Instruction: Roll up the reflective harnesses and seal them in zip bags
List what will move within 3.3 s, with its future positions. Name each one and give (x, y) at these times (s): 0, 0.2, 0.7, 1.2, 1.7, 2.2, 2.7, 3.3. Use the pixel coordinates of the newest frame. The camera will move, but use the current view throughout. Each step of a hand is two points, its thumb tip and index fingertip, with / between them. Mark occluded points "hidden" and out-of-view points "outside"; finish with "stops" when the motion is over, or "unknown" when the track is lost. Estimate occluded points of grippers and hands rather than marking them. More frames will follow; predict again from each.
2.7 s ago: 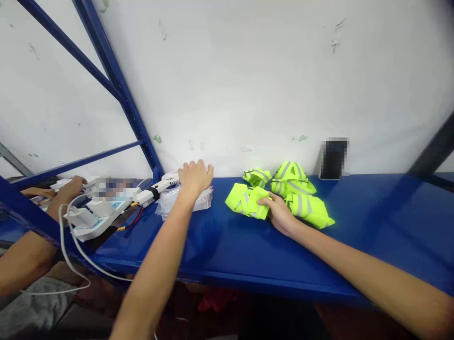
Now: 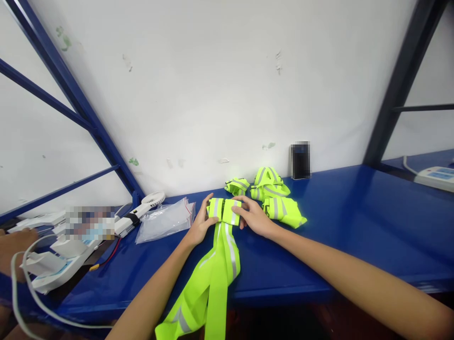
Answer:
neon yellow reflective harness: (216, 257) (219, 259) (233, 267) (237, 265) (236, 267) stops
left hand: (219, 216)/(213, 194) (225, 225)/(220, 197) (213, 204)/(214, 197) (213, 212)/(216, 195) (219, 212)/(222, 206) (223, 217)/(226, 210) (226, 220)/(226, 213) (229, 216)/(228, 208)
right hand: (232, 207)/(231, 202) (234, 201)/(235, 210) (233, 221)/(226, 195) (233, 203)/(236, 209) (230, 215)/(227, 204) (230, 214)/(227, 205) (235, 214)/(230, 208) (236, 217)/(230, 195)

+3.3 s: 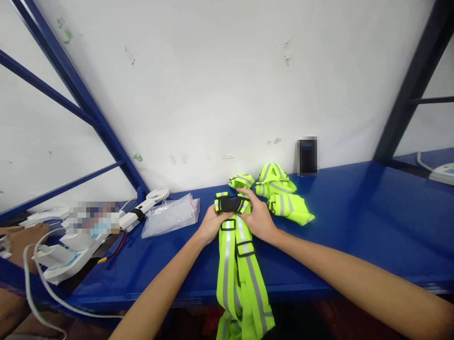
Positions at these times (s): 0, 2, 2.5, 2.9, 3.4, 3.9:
left hand: (234, 212)/(233, 204) (224, 203)/(235, 203) (233, 209)/(238, 204) (232, 206)/(238, 210) (241, 212)/(241, 208) (239, 220)/(236, 213)
right hand: (242, 213)/(236, 191) (240, 202)/(245, 204) (241, 199)/(241, 196) (239, 201)/(236, 192) (239, 202)/(235, 191) (240, 205)/(233, 184)

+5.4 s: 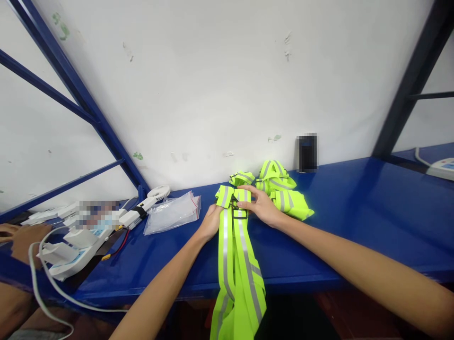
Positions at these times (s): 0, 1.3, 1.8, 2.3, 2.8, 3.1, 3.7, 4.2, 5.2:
neon yellow reflective harness: (238, 257) (250, 259) (243, 256) (243, 256) (235, 256) (234, 258) (233, 258) (236, 259) (231, 263)
left hand: (227, 204)/(232, 205) (238, 212)/(232, 202) (241, 210)/(234, 194) (242, 214)/(234, 198) (241, 214)/(239, 207) (242, 219)/(242, 211) (240, 215)/(242, 213) (242, 217)/(243, 217) (237, 212)/(238, 208)
right hand: (237, 204)/(237, 188) (237, 206)/(238, 198) (241, 192)/(245, 187) (240, 195)/(243, 185) (239, 199)/(241, 188) (240, 201)/(239, 188) (239, 200)/(236, 186) (239, 198)/(237, 187) (235, 217)/(230, 192)

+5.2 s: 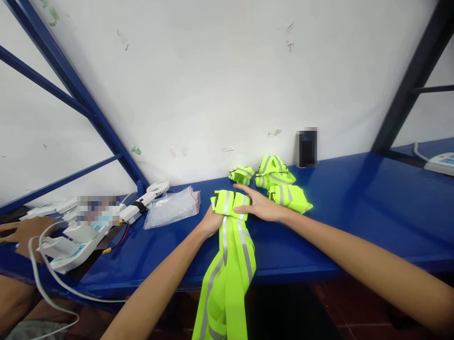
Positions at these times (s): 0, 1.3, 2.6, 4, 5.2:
neon yellow reflective harness: (231, 255) (224, 247) (222, 240) (228, 233) (226, 229)
left hand: (237, 206)/(238, 202) (230, 199)/(228, 189) (242, 213)/(239, 214) (235, 207)/(236, 197) (236, 211)/(235, 202)
right hand: (235, 210)/(230, 187) (237, 205)/(232, 180) (242, 199)/(230, 187) (239, 206)/(233, 188) (237, 203)/(232, 181)

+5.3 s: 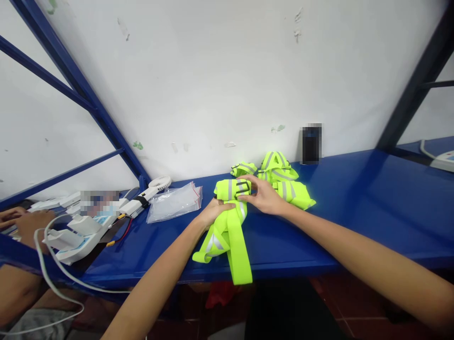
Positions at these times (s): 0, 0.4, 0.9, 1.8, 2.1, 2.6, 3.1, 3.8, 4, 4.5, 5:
neon yellow reflective harness: (228, 222) (232, 220) (233, 216) (234, 204) (233, 202) (236, 199) (236, 200) (231, 205) (230, 206) (230, 201) (242, 192)
left hand: (238, 205)/(238, 197) (228, 193)/(236, 193) (228, 203)/(234, 190) (240, 209)/(237, 197) (236, 207)/(234, 193) (240, 208)/(242, 203) (238, 213)/(244, 208) (235, 205)/(240, 205) (233, 206)/(237, 202) (218, 202)/(233, 192) (230, 197)/(244, 200)
right hand: (240, 197)/(236, 180) (242, 200)/(232, 189) (238, 200)/(235, 182) (238, 203)/(237, 180) (239, 201)/(238, 178) (242, 195)/(244, 173) (242, 194)/(242, 173) (242, 203)/(225, 194) (246, 215)/(227, 195) (234, 213)/(230, 192) (243, 186)/(247, 181)

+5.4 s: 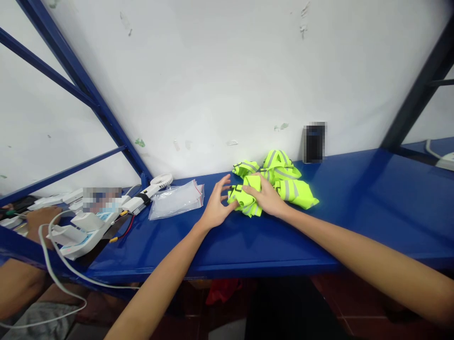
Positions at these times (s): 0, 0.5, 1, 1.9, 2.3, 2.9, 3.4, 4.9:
neon yellow reflective harness: (245, 196) (247, 204) (245, 198) (245, 204) (239, 200) (241, 200) (238, 202) (240, 191)
clear plastic zip bag: (176, 200) (176, 200) (176, 200) (176, 200) (176, 200) (176, 200) (176, 200) (204, 186)
left hand: (239, 201)/(231, 178) (245, 205)/(248, 189) (241, 194)/(235, 181) (242, 200)/(239, 183) (231, 192)/(232, 187) (230, 193)/(232, 179) (230, 195)/(232, 188) (218, 189)/(221, 193)

